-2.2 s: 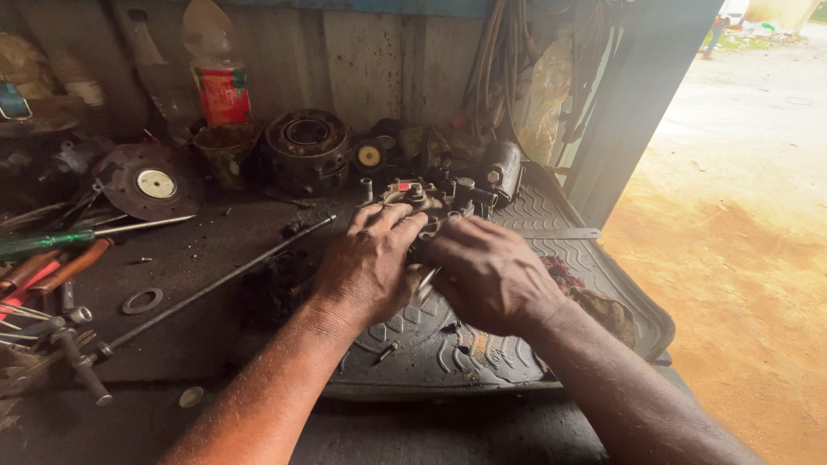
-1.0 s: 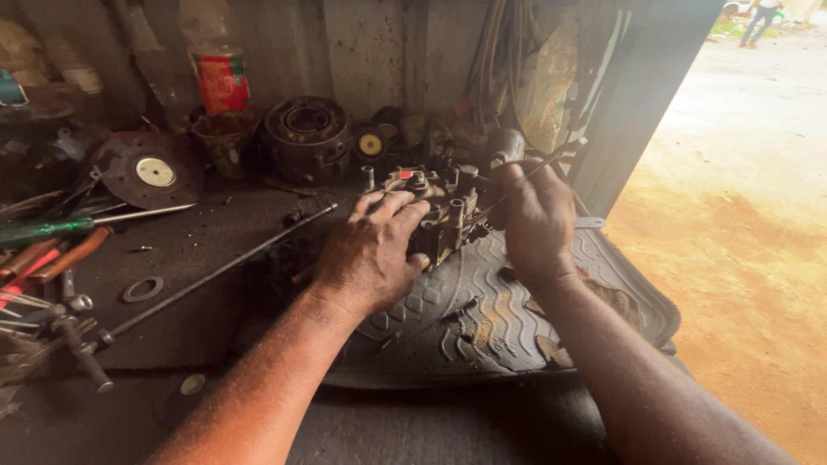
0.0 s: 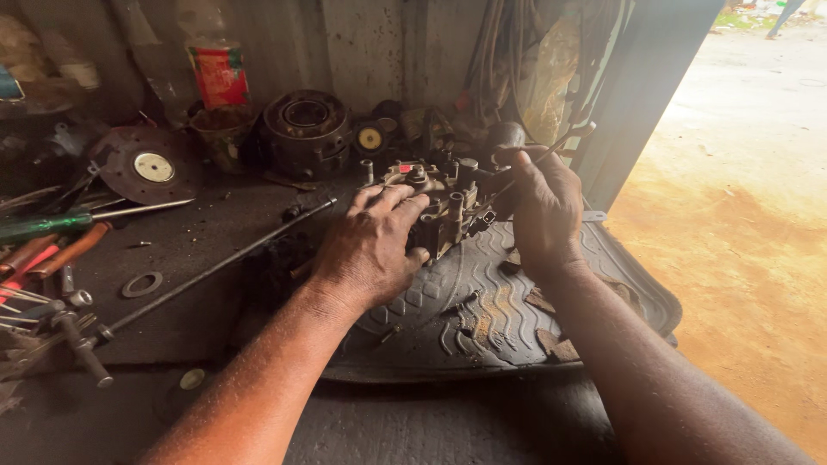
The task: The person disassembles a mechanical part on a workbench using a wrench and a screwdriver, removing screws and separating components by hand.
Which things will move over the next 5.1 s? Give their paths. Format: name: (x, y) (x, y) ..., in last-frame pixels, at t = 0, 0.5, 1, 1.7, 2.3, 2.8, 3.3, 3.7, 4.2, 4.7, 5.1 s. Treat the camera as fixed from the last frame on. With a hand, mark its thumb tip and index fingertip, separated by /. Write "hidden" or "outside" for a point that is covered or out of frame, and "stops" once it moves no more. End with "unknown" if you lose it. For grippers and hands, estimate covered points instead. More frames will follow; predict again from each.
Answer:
steel ring wrench: (531, 167) (485, 178) (526, 165) (495, 187) (431, 262) (531, 166) (427, 245) (538, 175) (503, 163) (436, 242) (441, 225)
right hand: (521, 152)/(501, 153) (470, 192)/(460, 193) (514, 154)/(494, 160) (519, 139)/(499, 146) (423, 262)/(433, 255) (526, 153)/(503, 160) (437, 250)/(433, 235) (530, 150)/(506, 167) (495, 153)/(478, 174) (446, 245)/(433, 223) (443, 220)/(449, 219)

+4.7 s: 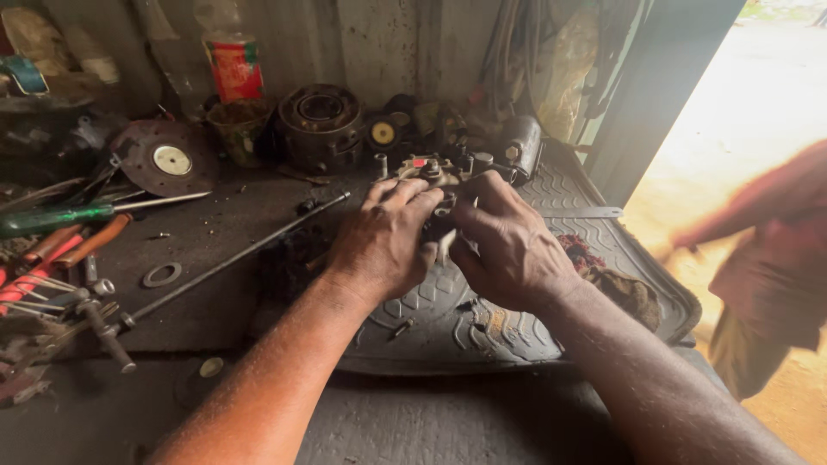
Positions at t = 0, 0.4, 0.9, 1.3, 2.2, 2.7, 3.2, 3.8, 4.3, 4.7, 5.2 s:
steel ring wrench: (451, 236) (456, 219) (510, 183) (486, 169) (549, 158) (513, 169) (489, 210) stops
right hand: (461, 240)/(448, 218) (458, 215)/(464, 213) (542, 147)/(521, 163) (488, 182)/(473, 189) (537, 146)/(516, 158) (487, 188)/(504, 199) (478, 211)/(491, 214) (481, 214)/(489, 214) (481, 213)/(491, 196) (480, 217)/(494, 192) (481, 210)/(487, 211)

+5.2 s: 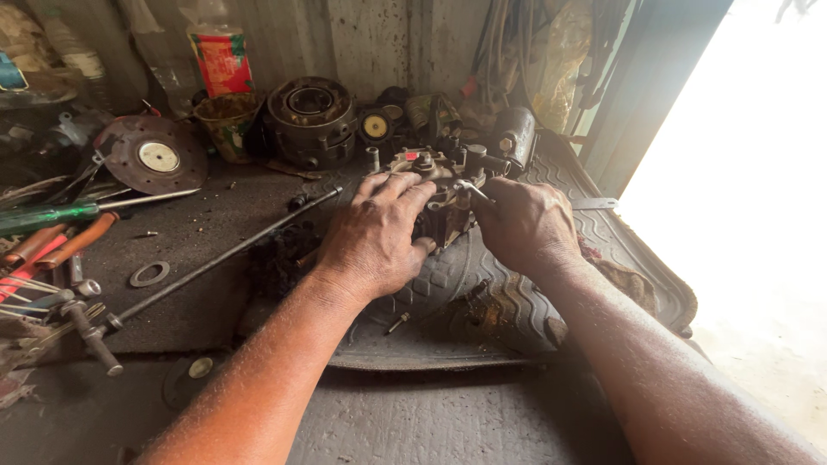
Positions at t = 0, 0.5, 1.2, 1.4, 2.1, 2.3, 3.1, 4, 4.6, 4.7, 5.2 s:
metal regulator assembly with pipe fittings and red label: (428, 195) (425, 197) (426, 196) (427, 196) (428, 196) (428, 196) (430, 198) (430, 199) (404, 183) (402, 182) (401, 172)
steel ring wrench: (486, 198) (484, 200) (483, 199) (486, 204) (486, 208) (485, 207) (546, 168) (536, 172) (474, 234) (469, 244) (475, 198)
left hand: (428, 249)/(425, 187) (429, 249)/(424, 185) (428, 249)/(427, 182) (430, 249)/(427, 184) (430, 249)/(429, 182) (429, 250)/(428, 181) (421, 233)/(417, 185) (408, 246)/(405, 175) (354, 196)/(360, 189) stops
right hand: (474, 201)/(481, 202) (471, 208)/(485, 186) (475, 207)/(487, 190) (474, 204)/(485, 197) (476, 208)/(483, 207) (473, 210)/(485, 208) (507, 155)/(499, 158) (498, 170)/(498, 181) (498, 234)/(459, 217) (489, 248)/(451, 233) (479, 228)/(487, 234)

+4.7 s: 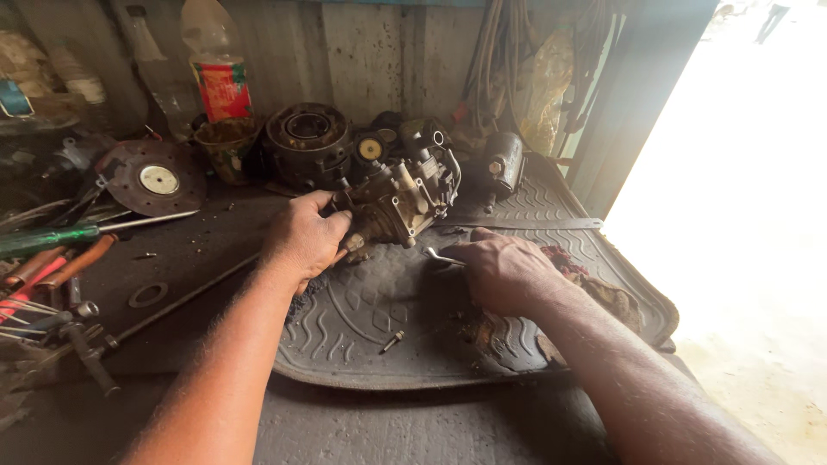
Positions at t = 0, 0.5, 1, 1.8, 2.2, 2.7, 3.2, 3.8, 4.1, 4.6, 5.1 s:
metal regulator assembly with pipe fittings and red label: (394, 203) (393, 193) (390, 194) (384, 196) (381, 187) (390, 189) (383, 186) (376, 183) (379, 186) (386, 187) (389, 190)
steel ring wrench: (460, 262) (465, 218) (455, 230) (438, 251) (427, 254) (385, 240) (465, 200) (435, 249) (393, 249) (471, 183) (442, 213)
left hand: (348, 215)/(353, 206) (343, 213)/(351, 210) (339, 211)/(346, 213) (332, 212)/(342, 207) (331, 210)/(341, 209) (335, 213)/(344, 205) (327, 210)/(341, 206) (325, 209)/(335, 209) (325, 211)/(338, 204) (330, 211)/(341, 201) (332, 212)/(342, 207)
right hand: (479, 266)/(442, 251) (469, 247)/(477, 253) (480, 214)/(458, 176) (443, 214)/(423, 224) (436, 218)/(416, 223) (415, 209)/(399, 210) (464, 203)/(462, 200) (434, 210)/(421, 220) (412, 209)/(396, 213) (444, 209)/(463, 203) (435, 229)/(452, 172)

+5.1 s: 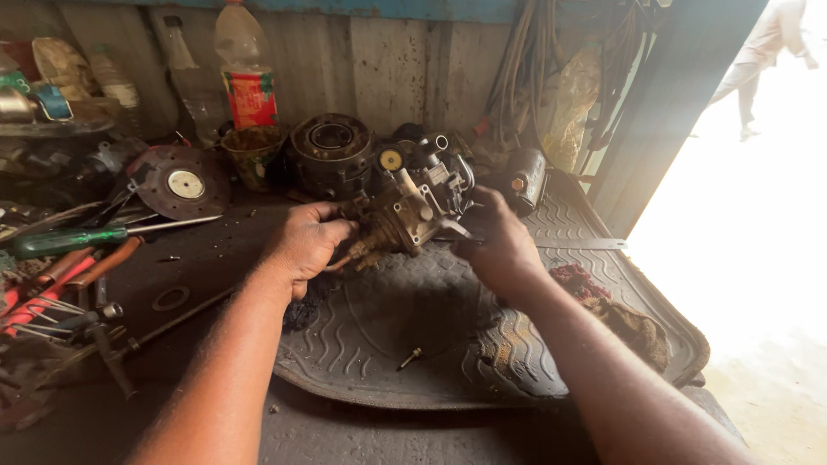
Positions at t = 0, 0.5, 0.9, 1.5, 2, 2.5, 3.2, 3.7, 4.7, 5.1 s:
metal regulator assembly with pipe fittings and red label: (410, 207) (408, 220) (418, 216) (426, 209) (427, 210) (428, 211) (431, 213) (431, 213) (431, 216) (446, 223)
steel ring wrench: (461, 231) (477, 176) (506, 209) (495, 220) (493, 223) (494, 225) (496, 228) (495, 226) (485, 226) (523, 210)
left hand: (352, 225)/(361, 221) (350, 231)/(369, 224) (347, 217)/(341, 202) (456, 212)/(451, 196) (462, 215)/(449, 202) (466, 220)/(460, 208) (471, 225)/(456, 211) (473, 228)/(459, 213) (475, 218)/(462, 206) (449, 197)/(443, 207)
right hand: (454, 248)/(473, 191) (475, 202)/(462, 192) (494, 221)/(513, 164) (476, 216)/(486, 200) (480, 220)/(491, 202) (484, 224)/(492, 204) (485, 227)/(492, 203) (487, 230)/(495, 205) (476, 227)/(481, 196) (509, 200)/(516, 164)

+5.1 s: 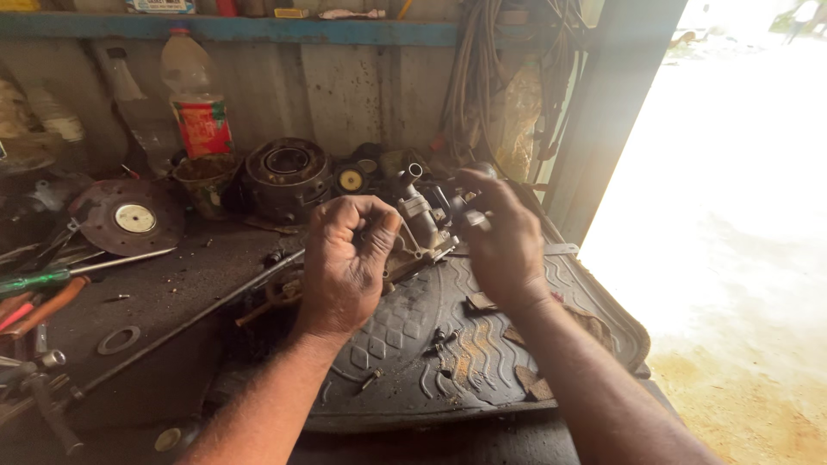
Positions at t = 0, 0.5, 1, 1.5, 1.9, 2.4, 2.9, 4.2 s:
metal regulator assembly with pipe fittings and red label: (398, 239) (400, 235) (405, 237) (405, 241) (405, 254) (423, 278) (418, 269) (403, 239)
steel ring wrench: (476, 220) (477, 204) (486, 192) (491, 198) (473, 221) (494, 247) (495, 244) (500, 134)
left hand: (398, 213)/(395, 223) (412, 228)/(398, 229) (412, 233)/(401, 237) (402, 230)/(391, 233) (424, 248)/(408, 250) (430, 251)/(435, 256) (442, 328)/(446, 284) (356, 245)/(397, 212)
right hand: (461, 211)/(465, 177) (466, 206)/(468, 217) (481, 226)/(470, 223) (503, 215)/(502, 208) (487, 233)/(490, 228) (497, 249)/(485, 239) (514, 244)/(506, 239) (475, 172)/(463, 164)

